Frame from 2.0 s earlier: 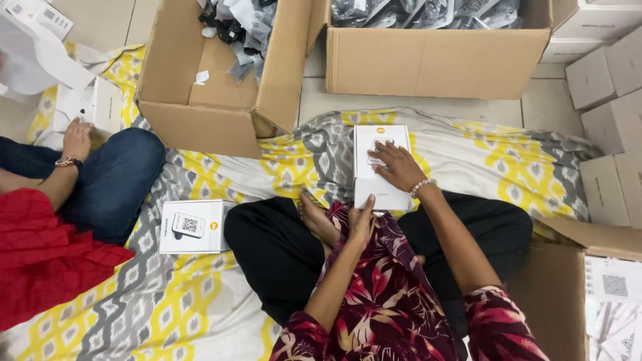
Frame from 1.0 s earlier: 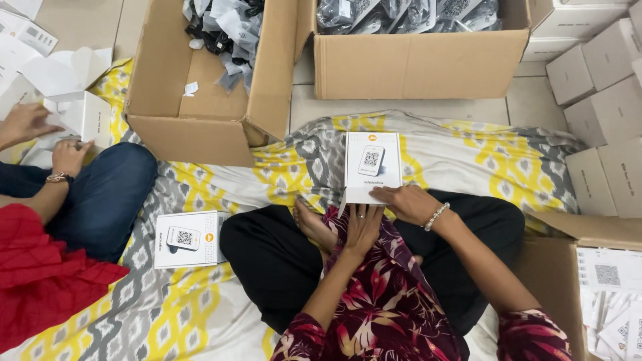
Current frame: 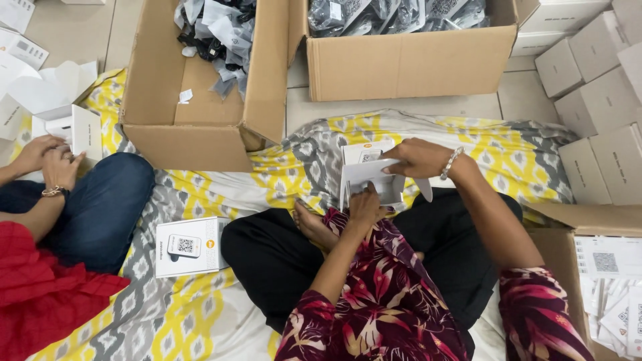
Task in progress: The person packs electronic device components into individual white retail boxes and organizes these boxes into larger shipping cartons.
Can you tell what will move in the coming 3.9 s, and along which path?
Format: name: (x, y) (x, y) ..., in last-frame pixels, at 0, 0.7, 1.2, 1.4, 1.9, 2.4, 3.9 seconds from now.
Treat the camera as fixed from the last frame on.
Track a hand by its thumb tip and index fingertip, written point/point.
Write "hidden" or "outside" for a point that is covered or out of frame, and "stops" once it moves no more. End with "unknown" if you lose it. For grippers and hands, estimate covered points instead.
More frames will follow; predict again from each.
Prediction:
QR payment device in plastic wrap: hidden hidden outside outside outside outside (348, 209)
left hand: (382, 209)/(368, 186) (388, 220)/(371, 205) (177, 133)/(175, 123) (130, 112)/(141, 102) (193, 78)/(203, 74) (336, 171)/(334, 154) (339, 231)/(310, 215)
right hand: (389, 173)/(379, 163) (373, 161)/(364, 148) outside outside outside outside (350, 240)/(352, 215)

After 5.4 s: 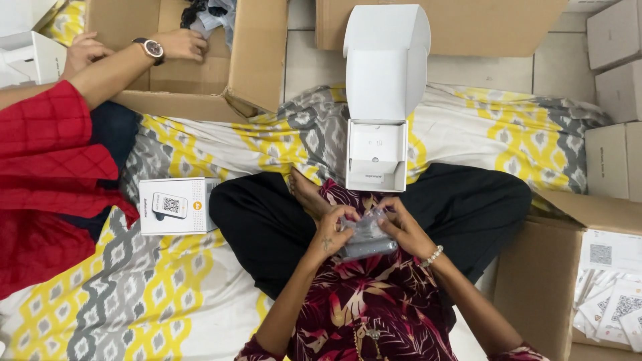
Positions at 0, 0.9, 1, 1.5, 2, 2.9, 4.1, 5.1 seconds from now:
QR payment device in plastic wrap: (366, 235) (368, 211) (370, 208) (378, 148) (379, 145) (388, 148) stops
white QR code card: (624, 310) (624, 310) (624, 310) (624, 310) (624, 310) (624, 310) (624, 310) outside
left hand: (350, 228)/(353, 212) (351, 207)/(345, 199) (359, 204)/(348, 198) (367, 141)/(357, 145) (368, 147)/(363, 131) (393, 164)/(406, 151) (498, 261)/(518, 251) (497, 262)/(515, 252)
right hand: (381, 224)/(379, 213) (382, 201)/(383, 201) (386, 192)/(387, 197) (390, 129)/(404, 144) (379, 146)/(386, 126) (483, 145)/(480, 142) outside (641, 327)/outside

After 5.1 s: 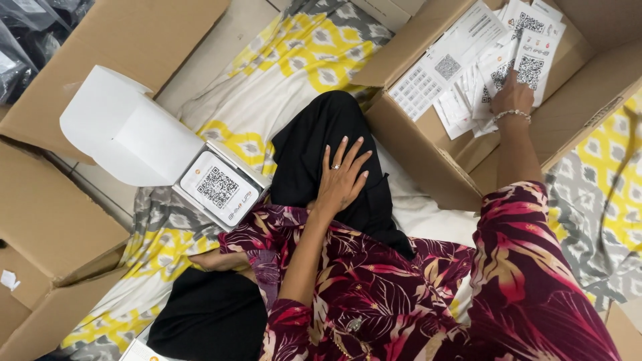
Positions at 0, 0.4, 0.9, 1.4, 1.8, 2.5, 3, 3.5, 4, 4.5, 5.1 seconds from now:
white QR code card: (532, 68) (538, 32) (286, 140) (227, 172) (224, 172) (226, 170) (225, 166) (203, 212) (222, 190) (220, 210) (214, 182)
left hand: (366, 174)/(369, 153) (370, 186)/(371, 164) (218, 190)/(249, 168) (226, 210)/(220, 213) (227, 208)/(221, 219) (235, 205)/(219, 210) (248, 186)/(216, 195) (209, 240)/(217, 212) (221, 204)/(220, 198) (200, 238)/(209, 217) (207, 207)/(184, 205)
right hand: (505, 91)/(512, 78) (514, 66)/(510, 64) (310, 123)/(302, 128) (225, 163)/(208, 167) (217, 166)/(201, 165) (231, 176)/(229, 149) (235, 169)/(231, 150) (230, 252)/(208, 242) (243, 220)/(224, 221) (235, 220)/(230, 214) (244, 196)/(248, 210)

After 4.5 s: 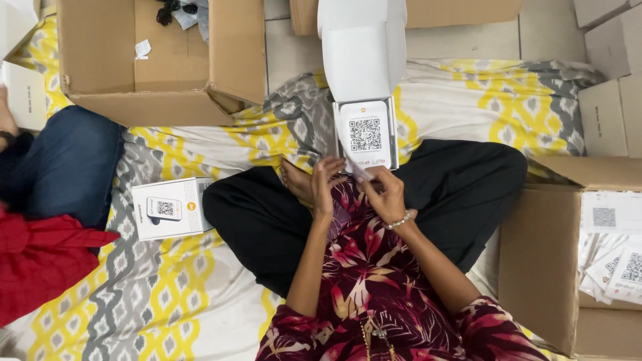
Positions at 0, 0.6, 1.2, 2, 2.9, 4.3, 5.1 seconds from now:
white retail box with QR device picture: (365, 128) (365, 128) (365, 128) (363, 129) (369, 141) (362, 122) (362, 124)
white QR code card: (353, 160) (364, 137) (365, 137) (361, 137) hidden hidden hidden
left hand: (318, 164)/(332, 156) (346, 149)/(332, 132) (346, 147)/(331, 138) (329, 101)/(324, 104) (338, 158)/(328, 132) (341, 165)/(332, 146) (342, 140)/(332, 125)
right hand: (362, 179)/(365, 172) (373, 168)/(362, 179) (371, 170)/(365, 187) (405, 99)/(414, 103) (388, 140)/(397, 126) (366, 154)/(365, 129) (381, 128)/(391, 112)

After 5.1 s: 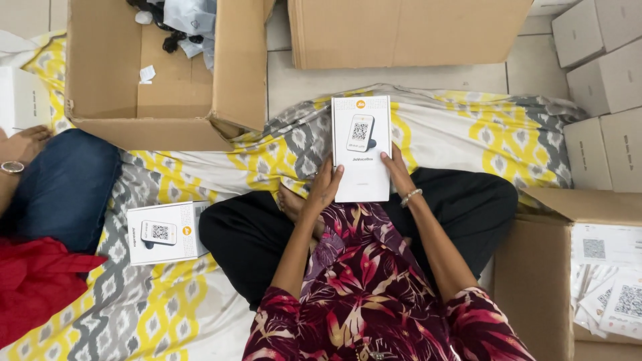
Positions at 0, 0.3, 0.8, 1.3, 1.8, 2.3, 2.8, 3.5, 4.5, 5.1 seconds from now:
white retail box with QR device picture: (361, 148) (357, 138) (354, 143) (350, 123) (349, 126) (361, 157) (415, 143) outside hidden hidden
left hand: (342, 165)/(332, 150) (315, 164)/(328, 151) (328, 142)/(317, 131) (344, 153)/(326, 102) (340, 153)/(332, 109) (339, 188)/(354, 162) (383, 172)/(390, 155) (403, 171)/(399, 147) stops
right hand: (380, 153)/(389, 138) (400, 156)/(389, 138) (381, 137)/(385, 140) (366, 151)/(366, 98) (366, 152)/(366, 114) (406, 165)/(387, 164) (450, 160)/(426, 160) outside unknown

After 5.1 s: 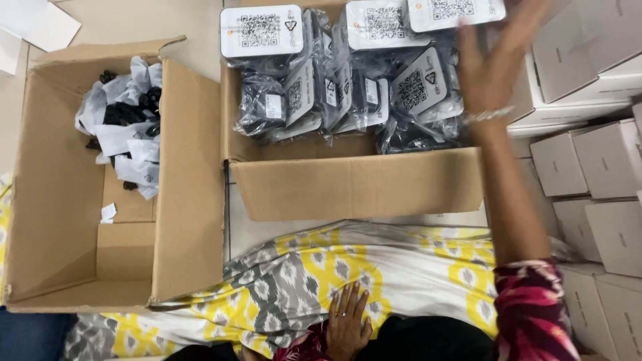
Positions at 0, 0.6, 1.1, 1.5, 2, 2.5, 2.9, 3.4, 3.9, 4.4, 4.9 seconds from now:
white retail box with QR device picture: outside outside outside outside outside (297, 346) (314, 352) outside outside outside outside
left hand: (367, 318)/(363, 291) (372, 314)/(367, 289) outside outside outside (306, 350)/(299, 334) (315, 339)/(312, 332) outside outside/(299, 350) outside/(302, 358) outside/(317, 340)

